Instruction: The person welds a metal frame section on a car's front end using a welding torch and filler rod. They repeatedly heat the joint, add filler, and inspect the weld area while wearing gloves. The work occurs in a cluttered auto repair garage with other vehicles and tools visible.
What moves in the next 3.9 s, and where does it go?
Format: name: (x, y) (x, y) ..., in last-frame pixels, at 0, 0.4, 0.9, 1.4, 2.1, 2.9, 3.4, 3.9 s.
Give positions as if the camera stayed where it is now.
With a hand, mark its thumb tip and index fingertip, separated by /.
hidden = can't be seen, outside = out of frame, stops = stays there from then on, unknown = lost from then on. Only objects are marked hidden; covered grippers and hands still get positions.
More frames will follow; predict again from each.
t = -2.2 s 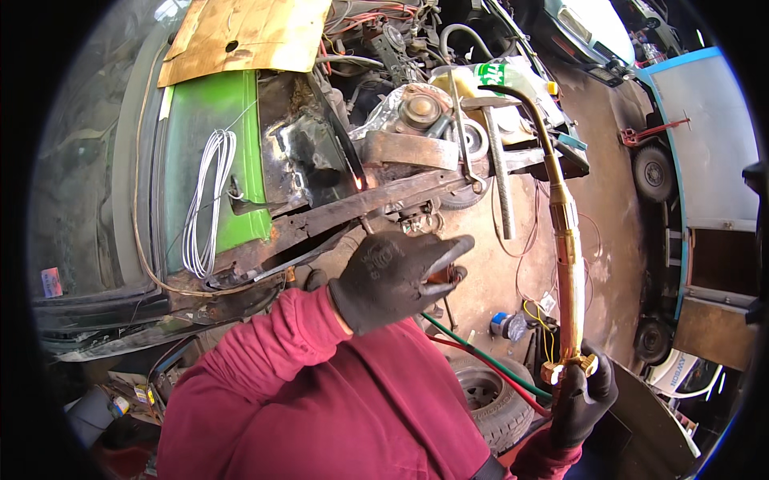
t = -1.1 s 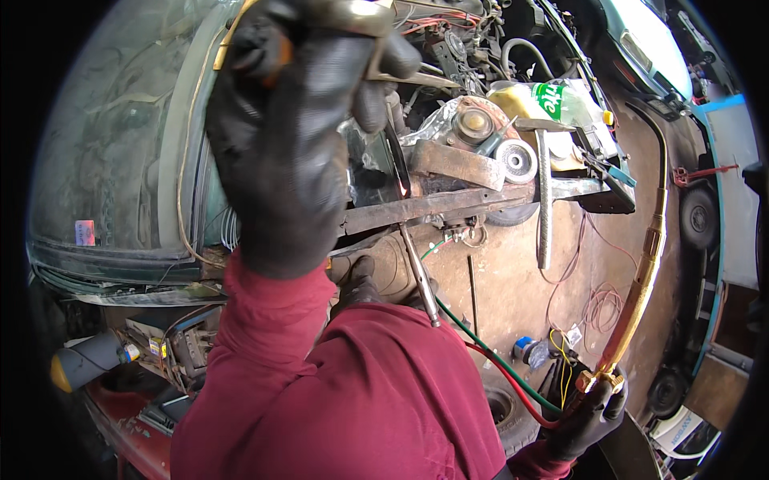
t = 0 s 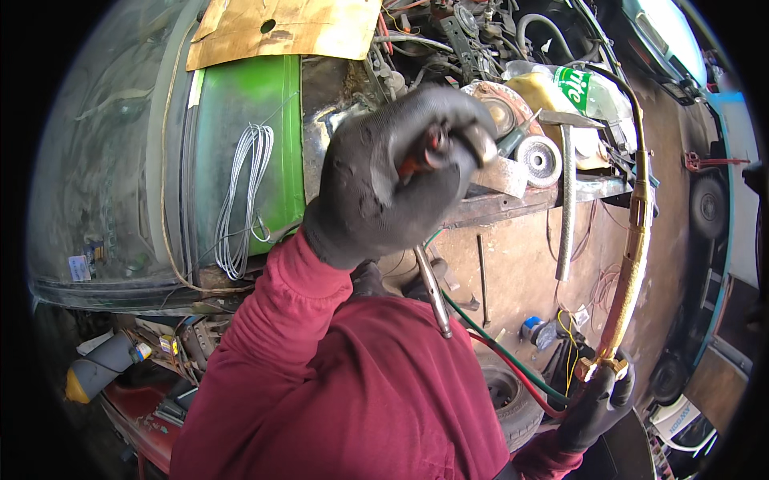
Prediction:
brass gas welding torch: (640, 210) (639, 218) (638, 219) (636, 219) (634, 266) (589, 279) (509, 273) (478, 253)
metal ring wrench with flat pry tip: (478, 144) (439, 86) (453, 95) (458, 84) (475, 77) (512, 77) stops
small orange lighter: (423, 154) (377, 86) (399, 97) (425, 90) (465, 85) (481, 68) (509, 70) (505, 69)
left hand: (454, 128)/(487, 120) (417, 85)/(452, 74) (425, 92)/(462, 79) (442, 88)/(464, 81) (483, 84)/(483, 75) (517, 78)/(510, 66) (522, 87)/(510, 77) (521, 78)/(517, 63)
right hand: (612, 369)/(609, 351) (607, 377)/(606, 360) (603, 387)/(606, 369) (600, 390)/(606, 370) (621, 436)/(640, 415) (600, 434)/(620, 412) (585, 440)/(602, 411) (581, 438)/(605, 389)

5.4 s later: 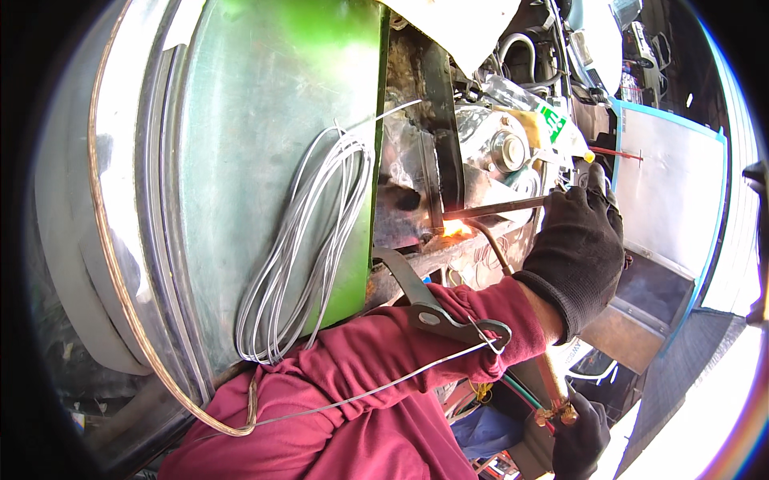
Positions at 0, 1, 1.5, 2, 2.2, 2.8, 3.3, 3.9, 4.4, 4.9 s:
right hand: (564, 413)/(574, 392) (565, 423)/(579, 395) (562, 423)/(577, 392) (569, 426)/(578, 394) (573, 430)/(579, 392) (572, 428)/(580, 399) (572, 428)/(580, 397) (581, 432)/(584, 393) (569, 431)/(580, 402) (569, 429)/(577, 400)

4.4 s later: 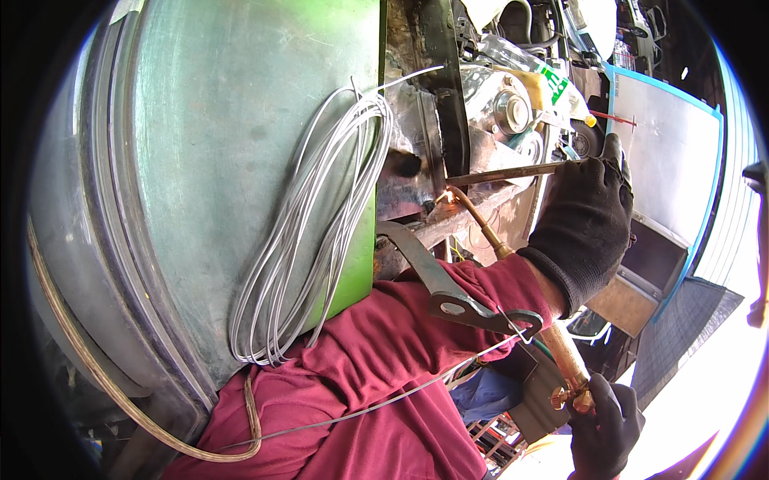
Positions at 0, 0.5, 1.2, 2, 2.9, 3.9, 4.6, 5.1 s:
left hand: (610, 208)/(616, 149) (610, 207)/(614, 150) (607, 210)/(612, 150) (609, 210)/(611, 151) (610, 211)/(612, 150) (612, 209)/(612, 148) (611, 209)/(611, 148) (611, 213)/(611, 166)

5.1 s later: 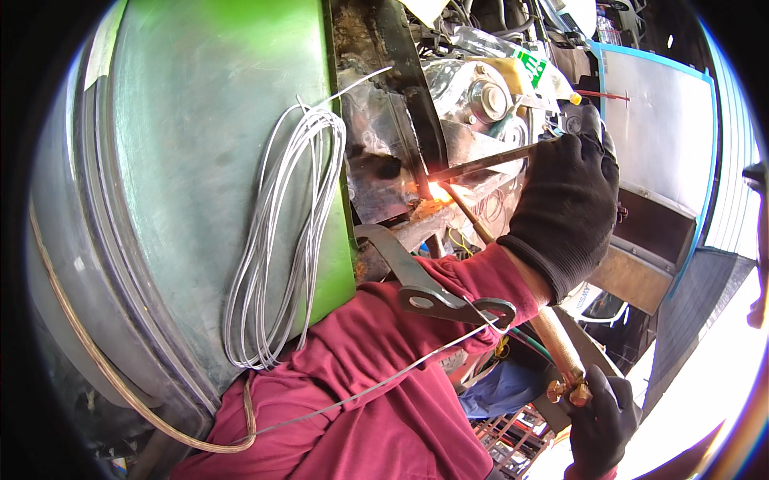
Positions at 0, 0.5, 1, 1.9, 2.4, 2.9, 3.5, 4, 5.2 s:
brass gas welding torch: (543, 319) (576, 291) (578, 283) (563, 268) (519, 278) (511, 285) (510, 277) (628, 257) (654, 167)
metal ring wrench with flat pry tip: (509, 156) (463, 180) (651, 244) (540, 341) (530, 321) (521, 310) (519, 313) (538, 344) (543, 384)
small orange lighter: hidden hidden (601, 301) hidden hidden hidden hidden (519, 365) (528, 409)
left hand: (601, 189)/(594, 140) (580, 160)/(592, 108) (628, 291)/(660, 206) (518, 347)/(565, 303) (498, 334)/(544, 284) (493, 324)/(535, 273) (492, 322)/(537, 277) (509, 350)/(569, 307) (553, 370)/(559, 363)
right hand: (579, 392)/(590, 369) (577, 396)/(588, 381) (563, 366)/(572, 354) (574, 366)/(582, 350) (553, 367)/(571, 347) (554, 361)/(570, 342) (548, 361)/(564, 339) (577, 344)/(578, 330) (635, 211)/(640, 197)

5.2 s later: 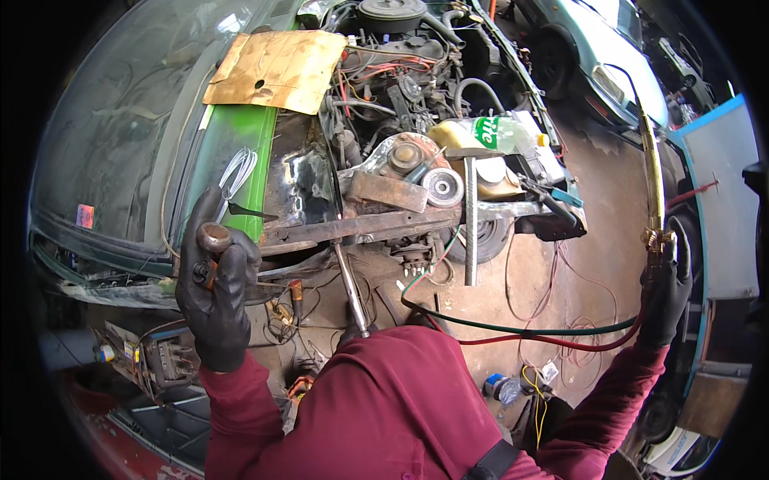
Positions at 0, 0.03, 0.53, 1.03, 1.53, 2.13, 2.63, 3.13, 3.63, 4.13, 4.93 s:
brass gas welding torch: (650, 156) (643, 152) (552, 128) (518, 124) (518, 112) stops
metal ring wrench with flat pry tip: (216, 239) (217, 240) (311, 260) (332, 203) (460, 182) (437, 165) (392, 192) (374, 195) (389, 151) (309, 163) (350, 85)
small orange lighter: (209, 275) (210, 276) (264, 303) (315, 248) (283, 259) (260, 267) (229, 258) (234, 253) (239, 249) (257, 247) (256, 246)
left hand: (233, 249)/(211, 192) (231, 251)/(208, 194) (273, 261)/(235, 223) (301, 191)/(247, 163) (508, 255)/(481, 204) (269, 260)/(252, 238) (226, 238)/(218, 224) (230, 235)/(220, 221) (232, 231)/(222, 218) (254, 236)/(234, 216) (250, 237)/(233, 213)
right hand: (666, 249)/(670, 227) (664, 239)/(664, 220) (584, 154)/(581, 148) (550, 161)/(549, 149) (505, 211)/(488, 212) (465, 177)/(459, 169) (422, 197)/(412, 190) (393, 200)/(382, 191) (419, 147)/(396, 137) (324, 149)/(310, 151) (384, 66)/(344, 60)

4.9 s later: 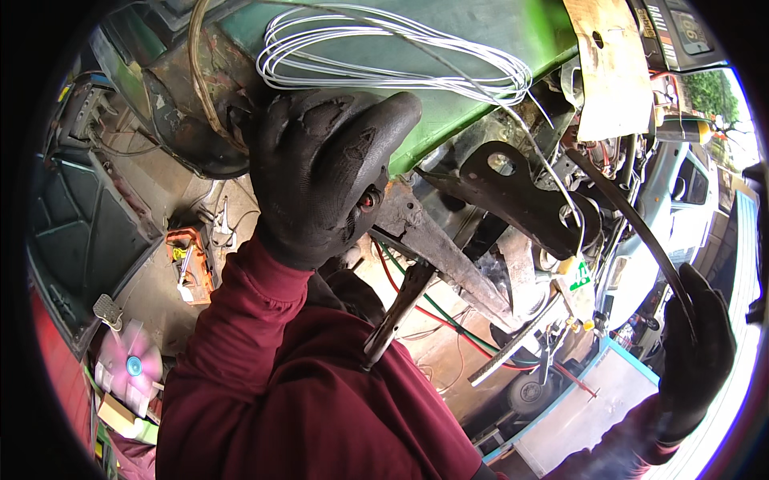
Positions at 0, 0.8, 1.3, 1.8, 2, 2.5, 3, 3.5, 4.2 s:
metal ring wrench with flat pry tip: (649, 240) (618, 305) (369, 322) (298, 244) (287, 247) (318, 168) hidden hidden hidden
small orange lighter: (368, 202) (300, 286) hidden hidden hidden hidden hidden hidden hidden
left hand: (359, 160)/(396, 109) (332, 225)/(366, 182) (379, 374)/(410, 327) (273, 289)/(277, 274) (273, 277)/(277, 258) (326, 175)/(336, 146) (313, 162)/(315, 152) (315, 152)/(317, 143) (305, 136)/(309, 119)
right hand: (673, 306)/(686, 269) (558, 415)/(596, 372) (373, 411)/(424, 399) (564, 395)/(577, 391) (557, 371)/(575, 373) (548, 346)/(564, 346) (544, 346)/(552, 345) (540, 351)/(545, 352) (548, 365)/(556, 363)

